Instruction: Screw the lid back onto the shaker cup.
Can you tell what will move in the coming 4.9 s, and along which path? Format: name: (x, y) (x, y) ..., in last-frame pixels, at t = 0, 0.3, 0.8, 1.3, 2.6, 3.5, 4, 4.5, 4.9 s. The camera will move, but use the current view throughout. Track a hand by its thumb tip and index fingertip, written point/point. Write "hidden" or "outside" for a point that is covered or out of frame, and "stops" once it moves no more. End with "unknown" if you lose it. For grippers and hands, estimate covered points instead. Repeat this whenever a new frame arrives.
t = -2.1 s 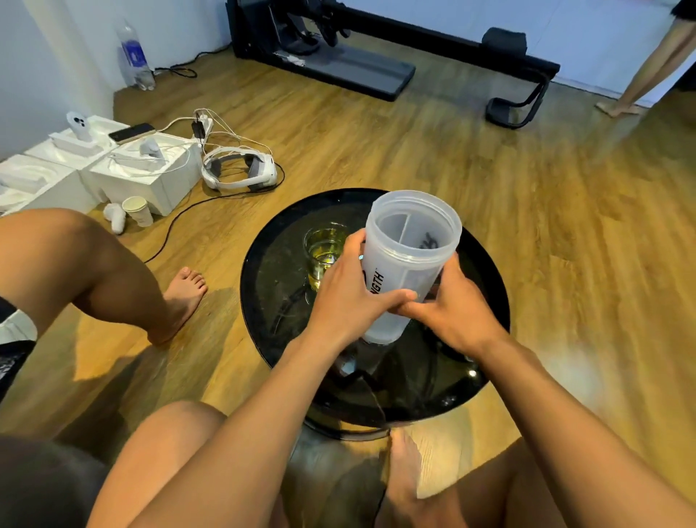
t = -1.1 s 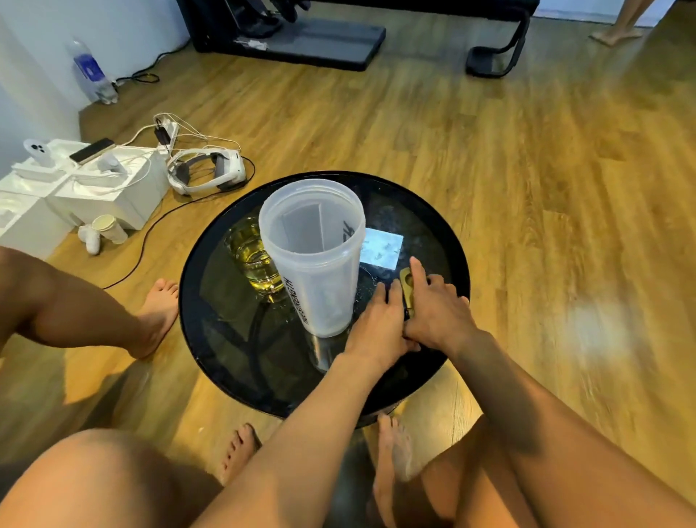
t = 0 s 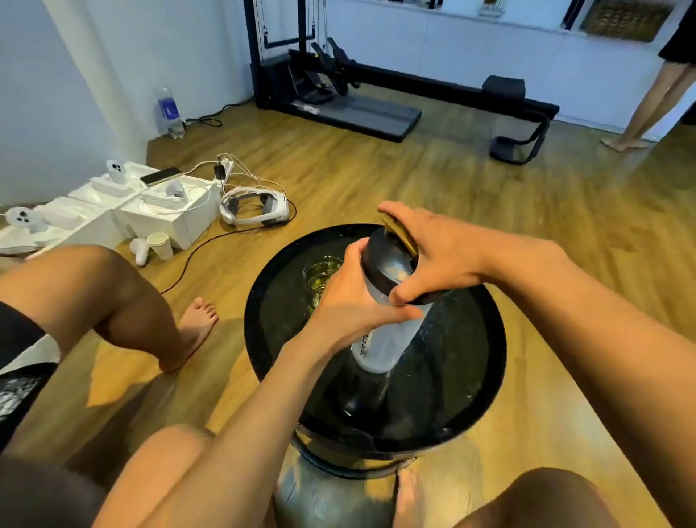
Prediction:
translucent plastic shaker cup: (391, 318) (391, 319) (398, 322) (400, 324) (401, 327) (403, 327) (403, 326) (402, 327) (398, 325)
black shaker lid with gold flip cap: (402, 261) (395, 261) (401, 267) (405, 270) (412, 278) (414, 280) (415, 278) (414, 278) (408, 275)
left hand: (422, 318)/(378, 243) (425, 322)/(384, 252) (427, 318)/(388, 262) (430, 321)/(398, 265) (434, 323)/(406, 281) (431, 324)/(391, 270) (431, 322)/(392, 265) stops
right hand: (392, 303)/(376, 204) (388, 310)/(366, 215) (388, 313)/(376, 217) (367, 291)/(380, 220) (358, 271)/(380, 238) (366, 247)/(368, 247) (360, 250)/(370, 251) (367, 239)/(386, 243) (357, 237)/(373, 240)

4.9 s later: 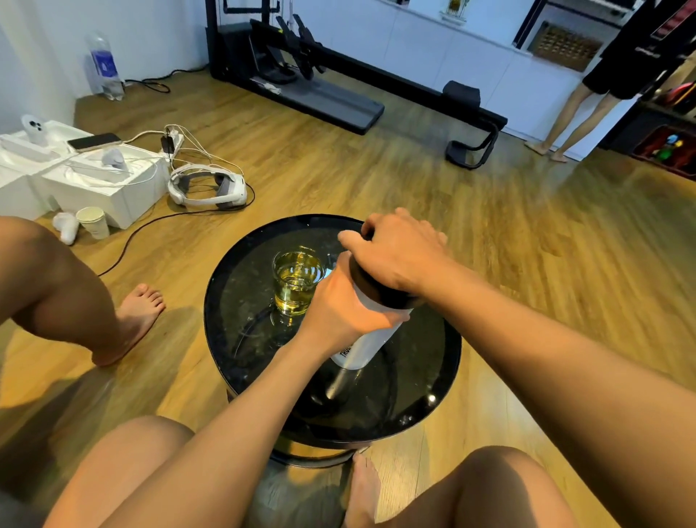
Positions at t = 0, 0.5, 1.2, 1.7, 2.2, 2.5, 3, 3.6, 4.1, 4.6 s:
left hand: (406, 314)/(368, 256) (408, 314)/(366, 254) (405, 311)/(367, 258) (405, 313)/(366, 257) (407, 314)/(368, 258) (409, 315)/(370, 260) (405, 311)/(368, 259) (405, 311)/(373, 257) (409, 314)/(396, 277) (408, 311)/(370, 261)
right hand: (341, 229)/(353, 233) (351, 244)/(341, 244) (352, 224)/(355, 228) (347, 239)/(345, 246) (356, 229)/(351, 235) (352, 239)/(354, 240) (346, 244)/(352, 232) (338, 247)/(354, 233) (348, 262)/(342, 238) (349, 233)/(356, 234)

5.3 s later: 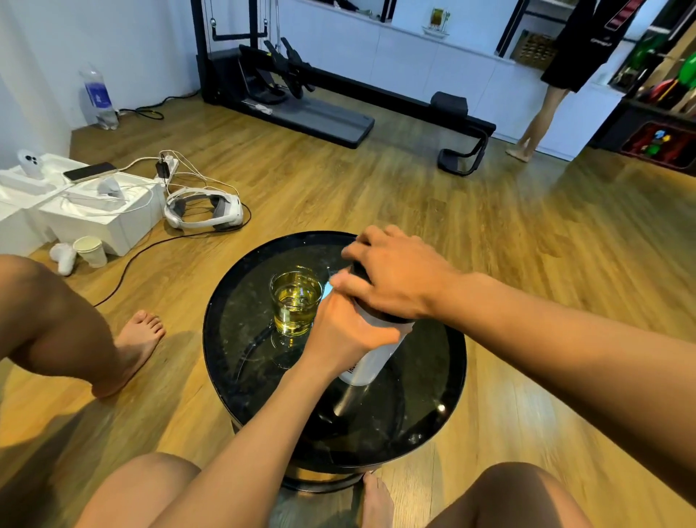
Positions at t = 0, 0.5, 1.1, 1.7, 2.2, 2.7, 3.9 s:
translucent plastic shaker cup: (375, 335) (374, 336) (374, 338) (375, 338) (381, 339) (379, 341) (385, 348)
left hand: (404, 332)/(375, 283) (413, 328)/(371, 276) (410, 327)/(371, 276) (412, 328)/(377, 282) (417, 330)/(370, 271) (424, 334)/(377, 276) (430, 341)/(388, 289)
right hand: (335, 263)/(348, 250) (343, 255)/(363, 252) (334, 262)/(365, 250) (331, 267)/(358, 261) (357, 253)/(370, 257) (345, 253)/(373, 254) (367, 232)/(395, 237)

